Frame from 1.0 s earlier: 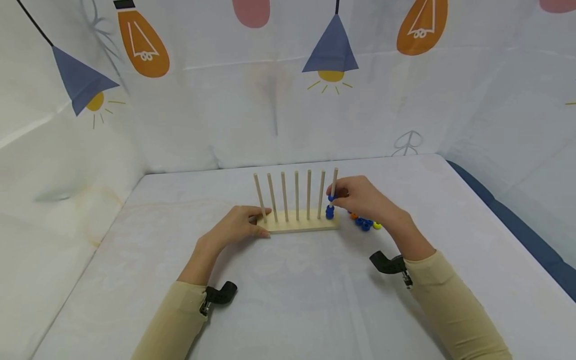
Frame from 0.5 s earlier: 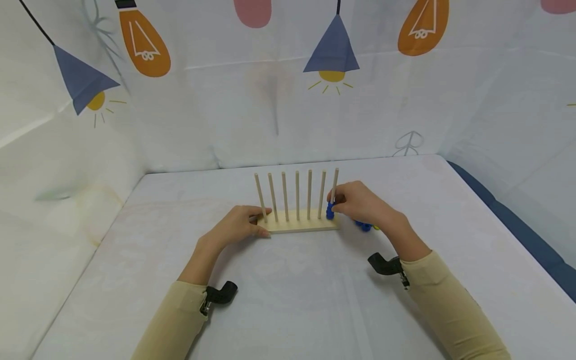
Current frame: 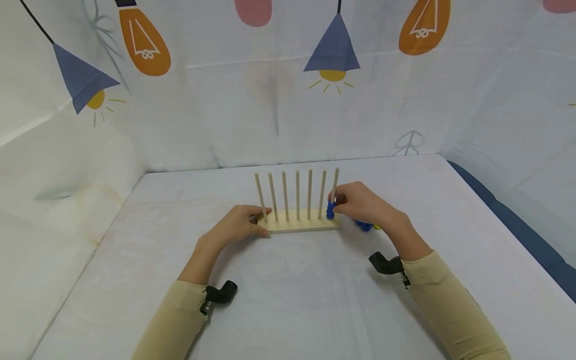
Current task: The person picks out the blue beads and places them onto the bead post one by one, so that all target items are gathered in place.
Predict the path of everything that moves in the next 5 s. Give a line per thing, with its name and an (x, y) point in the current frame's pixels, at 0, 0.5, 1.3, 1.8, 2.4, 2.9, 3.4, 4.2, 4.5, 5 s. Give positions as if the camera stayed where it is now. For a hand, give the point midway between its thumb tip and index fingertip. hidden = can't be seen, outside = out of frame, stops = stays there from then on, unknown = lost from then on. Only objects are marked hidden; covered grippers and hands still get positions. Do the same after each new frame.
blue bead: hidden hidden hidden hidden (363, 208) (363, 208) (361, 207) (360, 199) (358, 195) (355, 190)
right hand: (334, 208) (343, 210) (364, 214) (369, 215) (367, 209) (368, 208) (365, 212) (363, 202) (361, 197) (357, 192)

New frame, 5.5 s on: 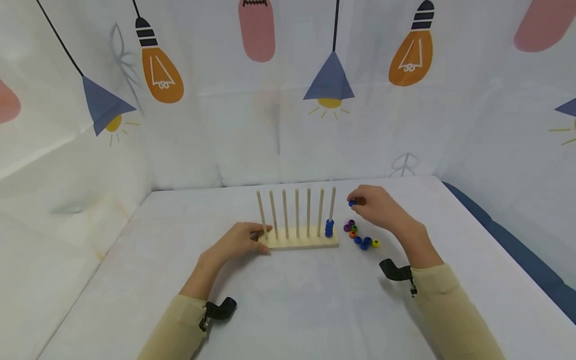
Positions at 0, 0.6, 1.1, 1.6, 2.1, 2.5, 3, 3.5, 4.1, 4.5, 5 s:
blue bead: (351, 203) (351, 199) (348, 198) (345, 196) (343, 194) (343, 191) (342, 186) (336, 187) (333, 191) (332, 195) (331, 204)
right hand: (353, 206) (352, 202) (347, 202) (345, 198) (342, 198) (343, 193) (341, 189) (335, 190) (333, 194) (332, 198) (332, 208)

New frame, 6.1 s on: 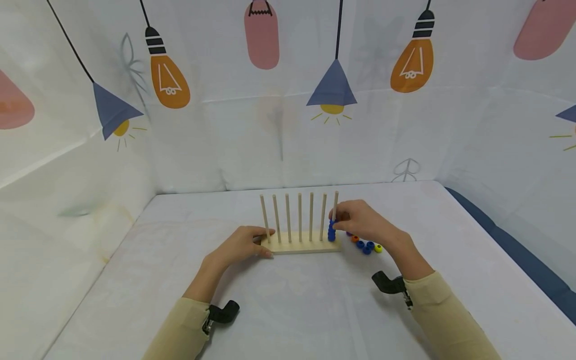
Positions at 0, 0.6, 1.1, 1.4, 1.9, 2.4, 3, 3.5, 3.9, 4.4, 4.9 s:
blue bead: (360, 244) (360, 244) (360, 244) (360, 244) (360, 244) (359, 243) (359, 242) (356, 234) (353, 225) (350, 215) (352, 202)
right hand: (334, 227) (335, 227) (344, 226) (353, 236) (362, 248) (362, 249) (361, 246) (361, 239) (356, 230) (353, 219) (353, 204)

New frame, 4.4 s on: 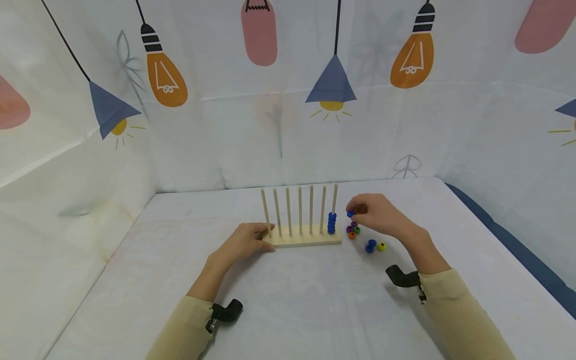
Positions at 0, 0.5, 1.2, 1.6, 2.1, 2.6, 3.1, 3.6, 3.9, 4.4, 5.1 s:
blue bead: (350, 213) (352, 200) (350, 186) (344, 183) (338, 184) (337, 183) (335, 187) (334, 193) (333, 198) (332, 205) (332, 210)
right hand: (353, 217) (353, 202) (352, 188) (345, 184) (338, 185) (336, 185) (336, 188) (335, 195) (335, 201) (333, 208) (333, 213)

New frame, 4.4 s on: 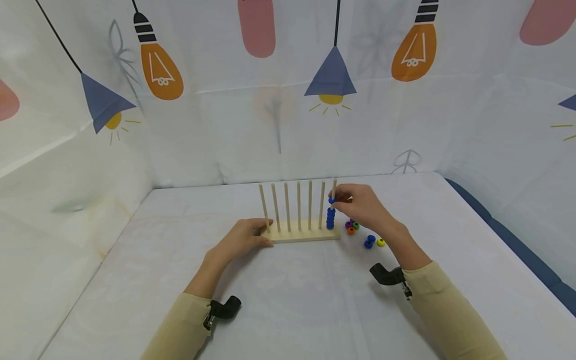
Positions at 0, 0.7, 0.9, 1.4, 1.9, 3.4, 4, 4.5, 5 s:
blue bead: (371, 238) (371, 238) (371, 238) (371, 238) (371, 238) (364, 227) (358, 220) (355, 208) (352, 197)
right hand: (333, 204) (332, 209) (335, 210) (349, 223) (363, 230) (368, 232) (362, 223) (357, 212) (353, 200)

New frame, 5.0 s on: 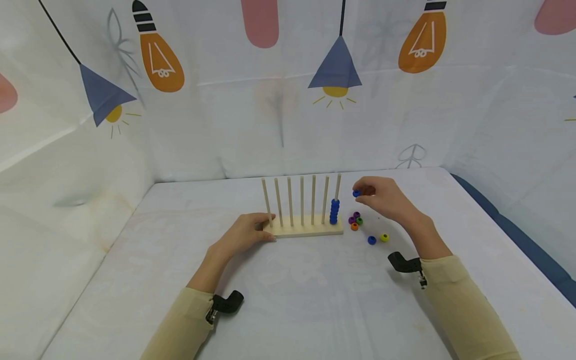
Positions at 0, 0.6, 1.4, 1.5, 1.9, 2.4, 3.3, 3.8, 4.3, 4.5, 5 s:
blue bead: (356, 193) (354, 185) (350, 177) (350, 177) (347, 177) (346, 173) (340, 172) (338, 174) (337, 180) (337, 182) (336, 189)
right hand: (358, 196) (356, 187) (350, 180) (350, 179) (348, 179) (346, 174) (341, 173) (338, 175) (338, 180) (338, 184) (340, 192)

